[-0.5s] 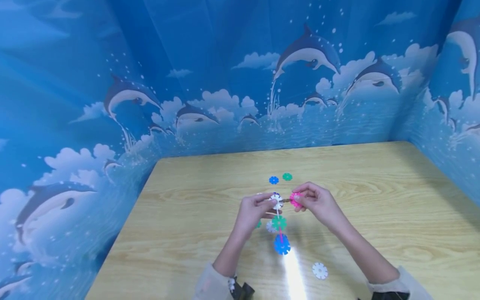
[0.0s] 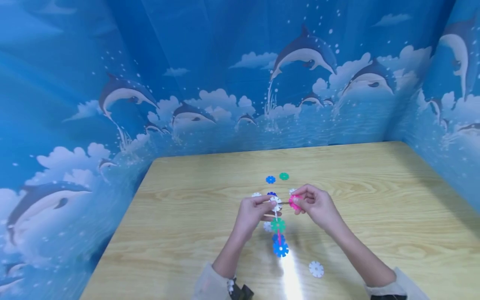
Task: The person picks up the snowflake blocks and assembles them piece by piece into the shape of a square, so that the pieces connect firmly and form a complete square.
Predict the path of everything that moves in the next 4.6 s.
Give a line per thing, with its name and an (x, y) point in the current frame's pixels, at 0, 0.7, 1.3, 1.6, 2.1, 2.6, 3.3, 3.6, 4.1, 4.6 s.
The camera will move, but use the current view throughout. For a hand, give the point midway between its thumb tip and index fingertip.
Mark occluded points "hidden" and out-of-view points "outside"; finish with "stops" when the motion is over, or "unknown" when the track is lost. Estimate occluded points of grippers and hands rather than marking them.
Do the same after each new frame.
multicolored snowflake block assembly: (277, 217) (274, 214) stops
pink snowflake block: (295, 202) (291, 199) (286, 194) stops
white snowflake block: (316, 268) (316, 268) (316, 268) (316, 268) (313, 264) (311, 251) (310, 203) (303, 190) (301, 192) (299, 194)
left hand: (276, 200) (272, 197) stops
right hand: (292, 199) (293, 196) (308, 242) (312, 257) (311, 263) (310, 251) (309, 203) (302, 192) (299, 193) (298, 196)

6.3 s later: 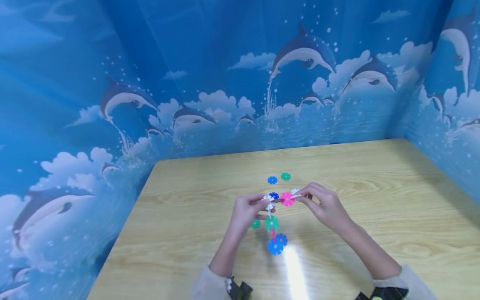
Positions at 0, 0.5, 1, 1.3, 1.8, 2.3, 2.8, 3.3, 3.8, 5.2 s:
multicolored snowflake block assembly: (270, 215) (262, 208) stops
pink snowflake block: (287, 199) (277, 192) stops
white snowflake block: (297, 196) (287, 188) stops
dark blue snowflake block: (274, 197) (274, 197) (274, 197) (274, 197) (274, 196) (282, 191) (301, 178) (296, 183) stops
left hand: (268, 199) (258, 193) stops
right hand: (296, 200) (298, 192) (274, 196) (270, 198) (271, 199) (278, 191) (297, 175) (293, 179) stops

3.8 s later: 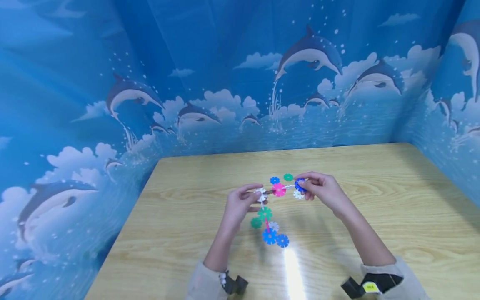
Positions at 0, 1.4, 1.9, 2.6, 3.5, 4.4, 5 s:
multicolored snowflake block assembly: (263, 207) (264, 207) (263, 208) (266, 203) (263, 196) (271, 209) (271, 215)
pink snowflake block: (279, 189) (280, 191) (280, 191) (278, 183) (262, 172) (258, 189) (259, 198)
white snowflake block: (289, 186) (290, 187) (290, 189) (287, 179) (267, 163) (258, 179) (255, 187)
dark blue snowflake block: (301, 185) (301, 187) (298, 188) (296, 177) (272, 156) (257, 171) (253, 179)
left hand: (261, 189) (262, 190) (262, 191) (259, 187) (250, 184) (254, 178) (256, 180)
right hand: (296, 181) (295, 183) (294, 184) (300, 174) (273, 205) (287, 209) (287, 213)

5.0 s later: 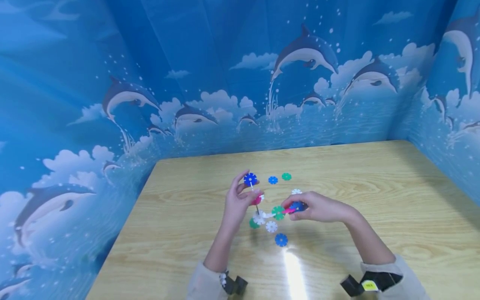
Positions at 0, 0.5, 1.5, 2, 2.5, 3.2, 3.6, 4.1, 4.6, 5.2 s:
multicolored snowflake block assembly: (269, 215) (267, 218) (273, 223) (280, 229) (284, 234) (285, 237) (285, 235) (276, 227) stops
pink snowflake block: (257, 198) (256, 200) (261, 205) (269, 209) (273, 212) (276, 214) (275, 213) (266, 206) stops
white snowflake block: (252, 187) (252, 188) (259, 192) (267, 197) (272, 200) (273, 201) (273, 200) (264, 194) (264, 194) (267, 196)
dark blue snowflake block: (251, 179) (251, 181) (258, 185) (267, 189) (271, 192) (274, 193) (274, 192) (263, 186) (264, 187) (267, 189)
white snowflake block: (296, 193) (296, 193) (298, 189) (289, 185) (284, 190) (283, 192) (283, 190) (272, 185) (273, 186) (277, 188)
left hand: (253, 180) (253, 181) (259, 185) (269, 190) (273, 192) (276, 194) (274, 192) (264, 187) (266, 189) (268, 190)
right hand: (285, 212) (296, 188) (299, 188) (288, 186) (282, 191) (284, 195) (283, 193) (292, 179) (287, 175) (288, 176)

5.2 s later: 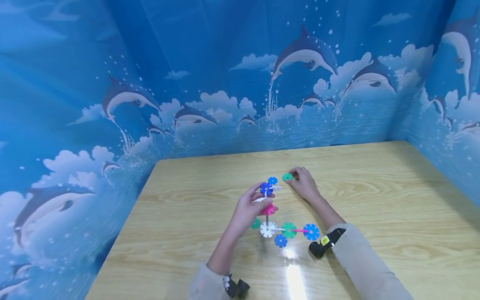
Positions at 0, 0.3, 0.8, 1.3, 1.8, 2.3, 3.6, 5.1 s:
multicolored snowflake block assembly: (278, 229) (277, 229) (277, 228) (277, 229) (278, 229) (278, 230) (279, 230) (266, 222)
pink snowflake block: (268, 209) (268, 209) (267, 209) (267, 209) (267, 209) (268, 209) (268, 209) (255, 202)
white snowflake block: (266, 197) (265, 197) (264, 196) (264, 196) (265, 196) (266, 197) (266, 196) (252, 189)
dark blue snowflake block: (266, 189) (265, 189) (264, 189) (264, 188) (265, 188) (266, 189) (266, 189) (251, 182)
white snowflake block: (276, 188) (276, 187) (275, 188) (275, 187) (275, 186) (275, 188) (275, 187) (261, 180)
green snowflake block: (287, 178) (292, 177) (296, 178) (291, 182) (287, 187) (285, 188) (284, 187) (270, 180)
left hand: (268, 190) (267, 190) (266, 189) (265, 188) (266, 188) (266, 189) (267, 190) (254, 182)
right hand: (288, 177) (292, 175) (295, 177) (289, 178) (284, 182) (282, 184) (282, 184) (270, 227)

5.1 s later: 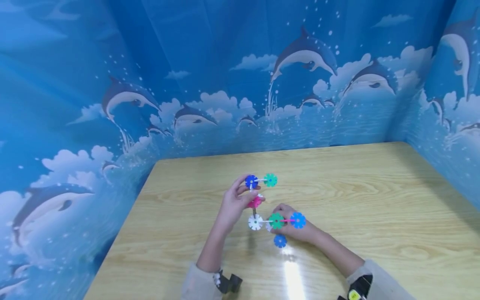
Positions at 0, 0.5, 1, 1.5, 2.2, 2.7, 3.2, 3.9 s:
multicolored snowflake block assembly: (265, 222) (267, 223) (268, 223) (268, 223) (270, 224) (271, 224) (273, 227) (279, 228)
pink snowflake block: (255, 202) (256, 203) (256, 203) (257, 203) (258, 204) (259, 205) (262, 207) (265, 208)
white snowflake block: (252, 189) (254, 190) (254, 191) (254, 191) (256, 191) (256, 192) (258, 194) (262, 195)
dark blue snowflake block: (251, 182) (253, 183) (254, 183) (254, 183) (255, 184) (256, 185) (258, 186) (261, 189)
white snowflake block: (261, 180) (263, 181) (264, 181) (263, 181) (265, 182) (265, 183) (267, 183) (271, 185)
green snowflake block: (270, 180) (272, 181) (274, 182) (273, 182) (274, 182) (274, 183) (277, 183) (280, 185)
white snowflake block: (270, 226) (274, 217) (279, 207) (290, 183) stops
left hand: (254, 182) (255, 183) (256, 183) (255, 183) (257, 185) (258, 185) (261, 187) (267, 189)
right hand: (270, 227) (275, 219) (278, 206) (289, 180) stops

